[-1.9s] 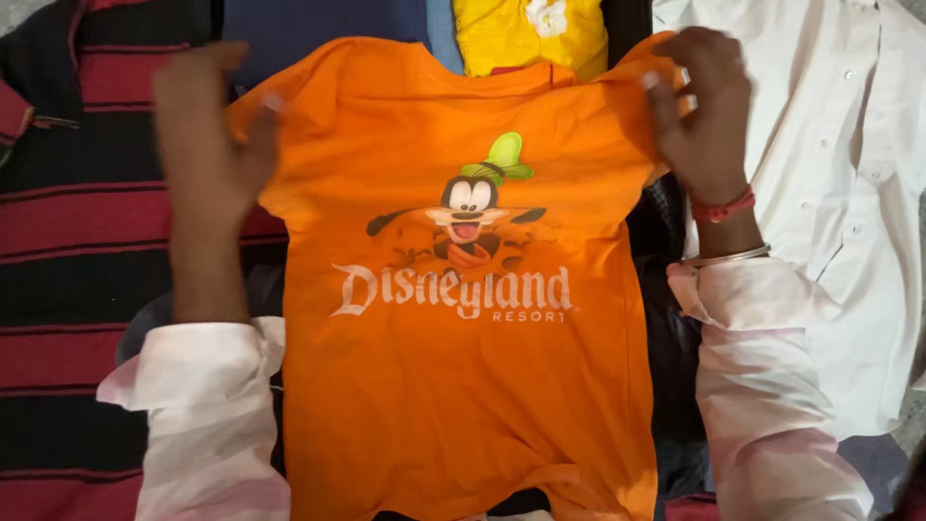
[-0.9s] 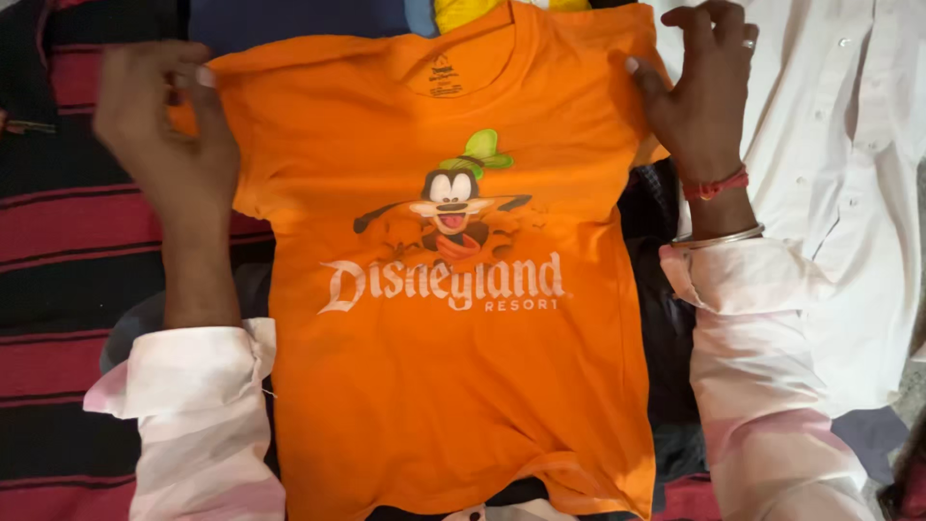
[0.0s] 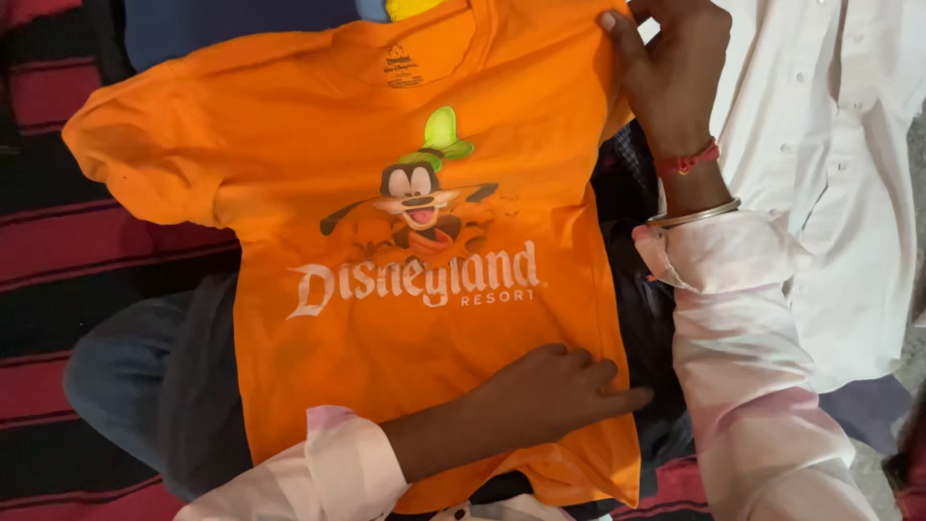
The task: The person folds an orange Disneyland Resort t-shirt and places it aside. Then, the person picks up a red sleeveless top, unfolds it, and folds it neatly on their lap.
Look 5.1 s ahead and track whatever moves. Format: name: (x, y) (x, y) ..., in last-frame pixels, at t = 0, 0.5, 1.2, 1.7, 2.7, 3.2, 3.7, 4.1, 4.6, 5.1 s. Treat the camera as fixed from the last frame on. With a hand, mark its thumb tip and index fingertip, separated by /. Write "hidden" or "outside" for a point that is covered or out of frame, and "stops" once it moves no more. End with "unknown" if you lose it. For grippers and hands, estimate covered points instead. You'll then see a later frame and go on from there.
orange Disneyland t-shirt: (430, 253) (423, 265) (435, 265) (478, 253) (466, 268) (467, 276) (470, 268) (477, 268) (473, 270) (465, 272)
left hand: (585, 409)/(630, 396) (633, 476)/(659, 466) (274, 423)/(239, 407) (355, 512)/(355, 498) (254, 153)/(238, 120) (248, 124)/(203, 65) (126, 151)/(142, 150) (75, 141)/(11, 128) (136, 163)/(94, 169) (67, 187)/outside
right hand: (607, 24)/(629, 20) outside (498, 66)/(493, 57) (398, 188)/(358, 176) (501, 80)/(497, 69) (502, 83)/(499, 74) (557, 17)/outside outside/(628, 14) outside outside/(615, 34)

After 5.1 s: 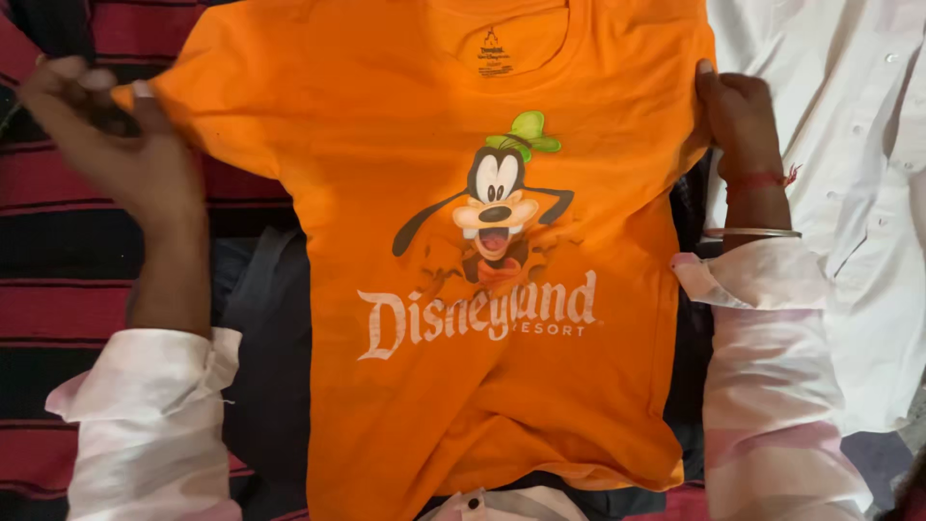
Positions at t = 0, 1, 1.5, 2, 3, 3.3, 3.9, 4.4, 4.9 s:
orange Disneyland t-shirt: (493, 284) (493, 283) (492, 282) (497, 258) (480, 143) (478, 152) (501, 164) (487, 172) (489, 182)
left hand: (146, 107)/(93, 75) (308, 147)/(288, 119) (293, 121)/(285, 107) (276, 116)/(250, 102) (423, 393)/(437, 369) (441, 400)/(458, 347) (392, 430)/(420, 401) outside outside
right hand: (704, 64)/(694, 100) (637, 103)/(658, 49) (660, 105)/(676, 96) (765, 64)/(792, 50) (614, 387)/(579, 361) (636, 412)/(617, 395) (662, 429)/(639, 404) (684, 9)/outside outside

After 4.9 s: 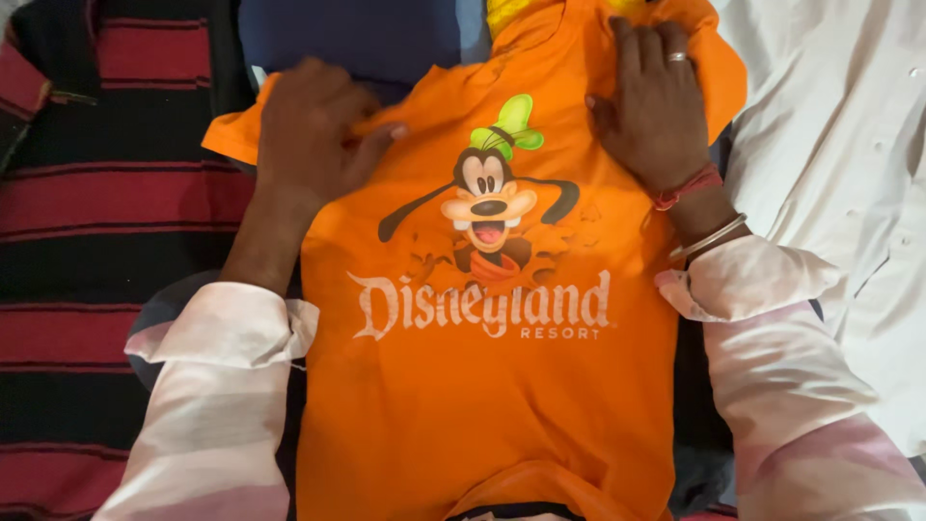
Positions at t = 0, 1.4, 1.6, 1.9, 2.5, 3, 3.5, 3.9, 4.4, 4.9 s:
right hand: (594, 104)/(622, 28) (642, 92)/(675, 21) (643, 76)/(700, 15) (657, 77)/(690, 36) (709, 62)/(759, 37) (778, 56)/(807, 42) (773, 64)/(758, 109) (822, 66)/(850, 54) (755, 67)/(788, 33) (668, 89)/(674, 57)

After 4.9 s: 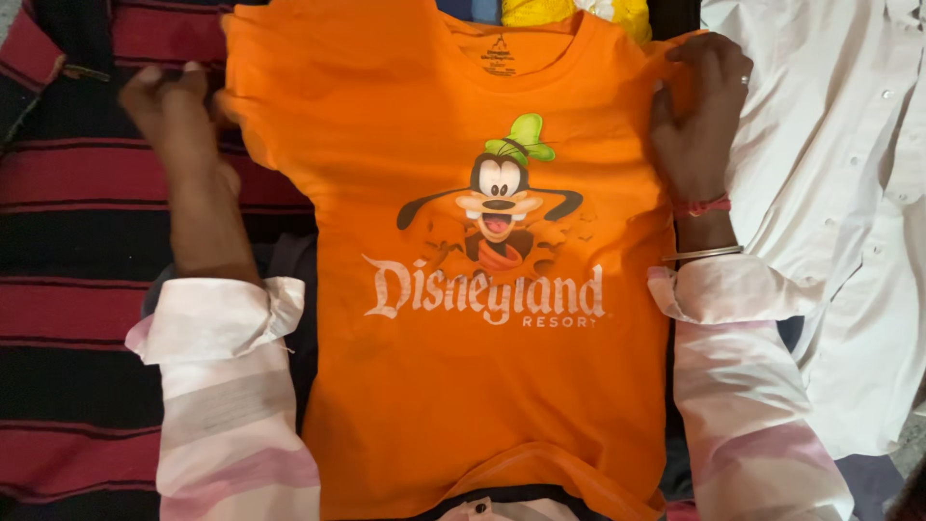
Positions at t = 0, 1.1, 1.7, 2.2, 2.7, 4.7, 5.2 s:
orange Disneyland t-shirt: (495, 271) (488, 271) (479, 275) (481, 277) (480, 276) (470, 280) (478, 277)
left hand: (193, 81)/(158, 67) (340, 83)/(336, 66) unknown
right hand: (667, 97)/(674, 66) (622, 95)/(642, 82) (623, 100)/(633, 96) (623, 99)/(631, 83) (621, 106)/(626, 96) (666, 74)/(703, 54) (717, 77)/(706, 87)

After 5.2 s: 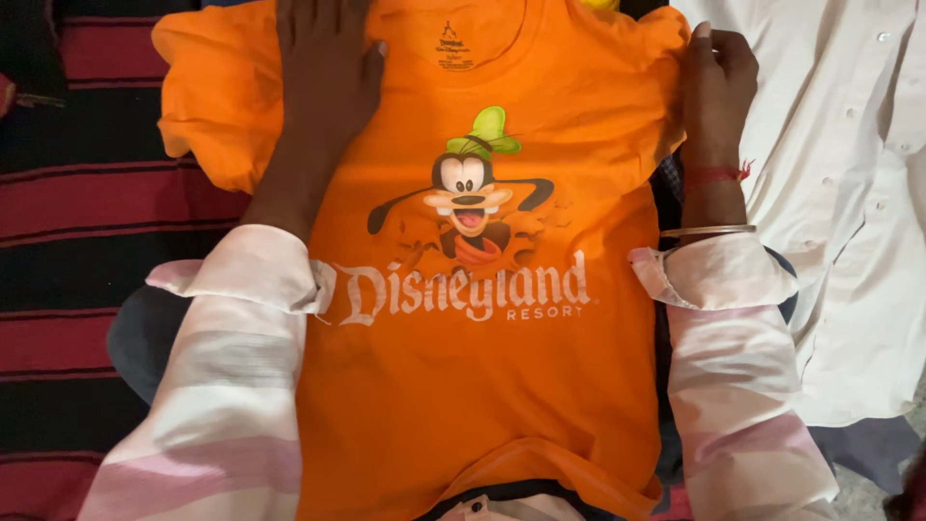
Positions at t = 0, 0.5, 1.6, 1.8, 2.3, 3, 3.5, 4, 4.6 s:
orange Disneyland t-shirt: (470, 263) (471, 262) (465, 260) (464, 261) (463, 258) (446, 260) (446, 252) (463, 255) (469, 252)
left hand: (375, 48)/outside (372, 35)/outside (373, 45)/outside (370, 44)/outside (370, 47)/outside (561, 185)/(595, 135) (573, 180)/(591, 129) (557, 185)/(598, 132) (574, 207)/(609, 139)
right hand: (704, 28)/(694, 40) (683, 39)/(677, 42) (719, 25)/(722, 39) (710, 27)/(725, 28) (677, 45)/(678, 73) (724, 53)/(722, 71) (659, 61)/(660, 72) (752, 22)/(768, 44) (769, 29)/(778, 35)

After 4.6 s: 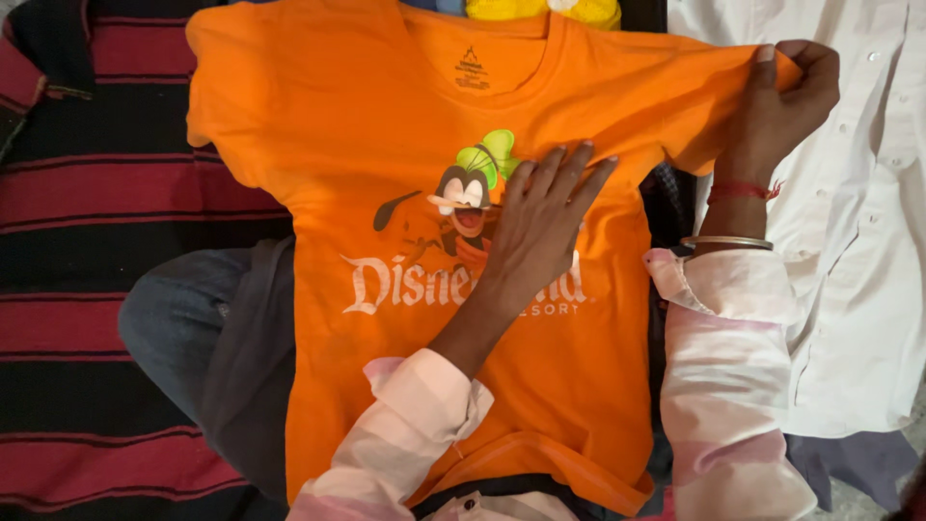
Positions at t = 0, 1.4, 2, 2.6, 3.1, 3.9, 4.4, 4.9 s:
orange Disneyland t-shirt: (469, 260) (485, 272) (482, 267) (478, 268) (476, 267) (510, 205) (488, 200) (487, 194)
left hand: (573, 219)/(608, 154) (260, 52)/(195, 5) (285, 90)/(278, 61) (332, 136)/(310, 127) (361, 182)/(339, 147) unknown
right hand: (768, 54)/(776, 60) (670, 79)/(689, 56) (629, 101)/(647, 72) (602, 181)/(620, 115) (603, 181)/(605, 140) (744, 60)/outside (611, 286)/(630, 213) (627, 383)/(627, 285)

